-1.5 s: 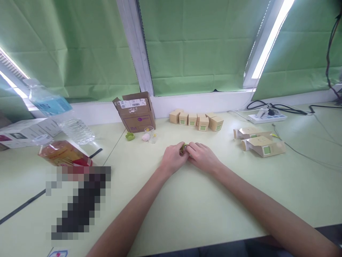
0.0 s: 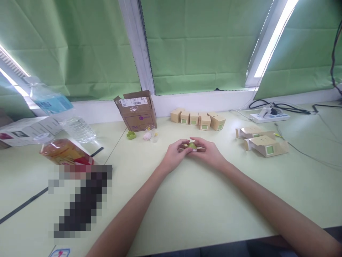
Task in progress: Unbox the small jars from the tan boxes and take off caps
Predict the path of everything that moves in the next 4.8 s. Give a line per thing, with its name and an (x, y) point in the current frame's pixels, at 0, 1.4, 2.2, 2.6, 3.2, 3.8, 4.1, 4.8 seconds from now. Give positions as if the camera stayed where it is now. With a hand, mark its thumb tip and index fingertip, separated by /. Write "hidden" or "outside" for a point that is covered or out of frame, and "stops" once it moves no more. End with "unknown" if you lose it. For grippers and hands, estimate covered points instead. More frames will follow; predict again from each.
green plastic jar top: (192, 146) (185, 146) (185, 146) (188, 146) (186, 148) (185, 149) (185, 146) (189, 148)
pale pink cap: hidden (189, 147) (188, 145) hidden hidden hidden (190, 149) (198, 140)
left hand: (194, 149)/(192, 142) (193, 148)/(193, 142) (189, 146)/(188, 141) (192, 150)/(191, 142) (191, 151)/(195, 150) (190, 150)/(196, 149) (190, 149)/(192, 142) (188, 150)/(189, 143)
right hand: (190, 153)/(190, 139) (193, 150)/(186, 143) (193, 149)/(188, 149) (192, 152)/(186, 140) (193, 152)/(185, 144) (192, 152)/(184, 144) (191, 152)/(185, 144) (195, 143)/(197, 135)

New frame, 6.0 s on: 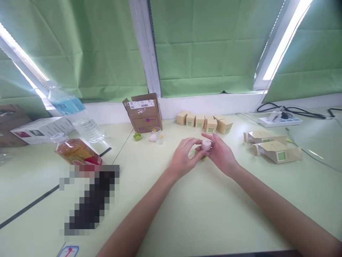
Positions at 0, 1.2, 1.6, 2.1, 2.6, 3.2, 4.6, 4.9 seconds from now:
green plastic jar top: (203, 157) (201, 153) (200, 149) (200, 147) (201, 148) (201, 151) (200, 150) (197, 153)
pale pink cap: (206, 145) (159, 135) (160, 137) stops
left hand: (205, 153)/(203, 143) (160, 138)/(158, 132) (173, 139)/(173, 135) (197, 153)/(197, 149) (196, 151)/(198, 153) (197, 153)/(196, 155) (198, 152)/(193, 153) (196, 156)/(196, 147)
right hand: (214, 132)/(202, 135) (197, 156)/(196, 148) (197, 154)/(199, 144) (200, 147)/(197, 146) (200, 149)/(199, 147) (200, 153)/(199, 148) (200, 152)/(197, 147) (199, 156)/(193, 154)

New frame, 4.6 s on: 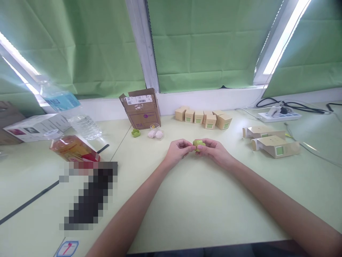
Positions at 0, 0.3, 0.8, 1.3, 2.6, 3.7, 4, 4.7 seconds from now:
green plastic jar top: (198, 145) (196, 148) (190, 144) (176, 142) (182, 134) (175, 132) (168, 129) (169, 127)
pale pink cap: (151, 134) (151, 134) (151, 134) (151, 134) (150, 121) (154, 127) stops
left hand: (197, 147)/(192, 148) (195, 152)/(194, 142) (198, 149)/(194, 141) (183, 142)/(182, 139) (151, 125)/(149, 119) (186, 142)/(185, 141) (173, 138)/(173, 140) (194, 150)/(194, 151)
right hand: (199, 147)/(195, 143) (197, 151)/(192, 150) (199, 141)/(193, 145) (192, 152)/(190, 150) (196, 150)/(193, 150) (197, 149)/(193, 151) (197, 150)/(193, 152) (202, 124)/(209, 116)

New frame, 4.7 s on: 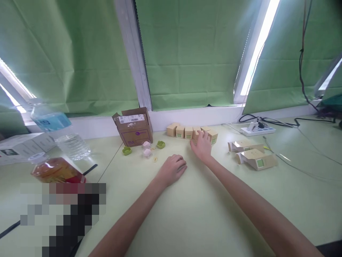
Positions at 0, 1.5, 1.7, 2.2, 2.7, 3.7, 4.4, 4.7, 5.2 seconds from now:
small tan box: (199, 136) (182, 159) (186, 161) (190, 164) (186, 162) (185, 163) (190, 164) (192, 161) (191, 161)
left hand: (185, 167)/(185, 168) (185, 158)/(179, 158) (182, 156)/(178, 155) (194, 172)/(191, 156) (188, 161)/(183, 159) (183, 168)/(183, 158) (183, 165)/(186, 157) (181, 164)/(187, 162) (185, 162)/(188, 165)
right hand: (193, 141)/(198, 133) (188, 165)/(184, 150) (186, 169)/(181, 153) (193, 173)/(186, 146) (184, 167)/(184, 154) (188, 167)/(180, 161) (188, 169)/(183, 158) (188, 166)/(186, 154) (188, 165)/(185, 154)

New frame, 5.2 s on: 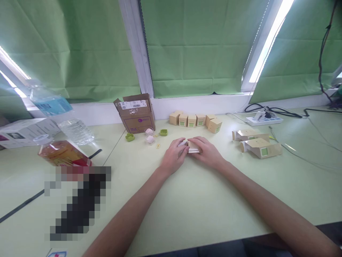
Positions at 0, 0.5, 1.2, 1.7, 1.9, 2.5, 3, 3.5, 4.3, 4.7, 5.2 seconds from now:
small tan box: (193, 147) (192, 148) (190, 149) (190, 149) (194, 144) (218, 137) stops
green plastic jar top: hidden hidden hidden hidden (179, 143) (183, 148) (183, 147) (175, 141) (185, 142) stops
small clear jar: hidden hidden hidden hidden (186, 144) (188, 146) (190, 148) (187, 148) (187, 154) stops
pale pink cap: hidden hidden hidden hidden hidden hidden hidden (179, 143) (190, 144) (193, 143) (189, 144)
left hand: (188, 148)/(190, 151) (185, 145)/(186, 150) (183, 148)/(187, 149) (185, 147)/(183, 148) (176, 140)/(174, 143) (184, 143)/(183, 146) (183, 141)/(181, 143) (172, 136)/(170, 140) (181, 138)/(179, 142) (194, 146)/(188, 137) (192, 146)/(188, 140)
right hand: (191, 151)/(187, 141) (189, 153)/(186, 141) (191, 152)/(185, 143) (191, 151)/(184, 143) (193, 149)/(189, 139) (191, 146)/(187, 140) (181, 158)/(184, 137) (182, 154)/(186, 144) (186, 147)/(187, 148) (191, 145)/(192, 143) (191, 147)/(185, 140)

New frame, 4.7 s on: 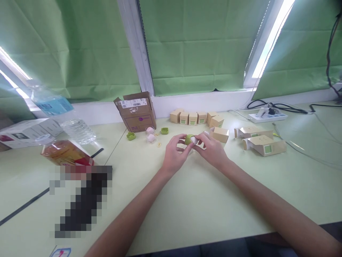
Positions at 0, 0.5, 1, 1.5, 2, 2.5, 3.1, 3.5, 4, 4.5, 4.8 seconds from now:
green plastic jar top: (188, 140) (186, 141) (187, 139) (185, 136) (175, 137) (186, 139) (191, 141) (189, 143) stops
pale pink cap: (194, 141) (191, 142) (190, 142) (191, 138) (190, 142) (190, 147) hidden hidden hidden hidden hidden
left hand: (195, 144)/(189, 135) (193, 145)/(189, 138) (190, 143)/(189, 138) (188, 139)/(186, 134) (175, 136)/(172, 132) (188, 142)/(184, 135) (186, 138)/(185, 140) (186, 141)/(186, 144) (183, 142)/(185, 143) (184, 141)/(181, 149) (184, 141)/(181, 148)
right hand: (192, 143)/(193, 141) (192, 145)/(186, 138) (190, 147)/(185, 138) (191, 144)/(189, 133) (188, 145)/(186, 138) (187, 149)/(186, 133) (187, 148)/(187, 135) (187, 149)/(186, 137) stops

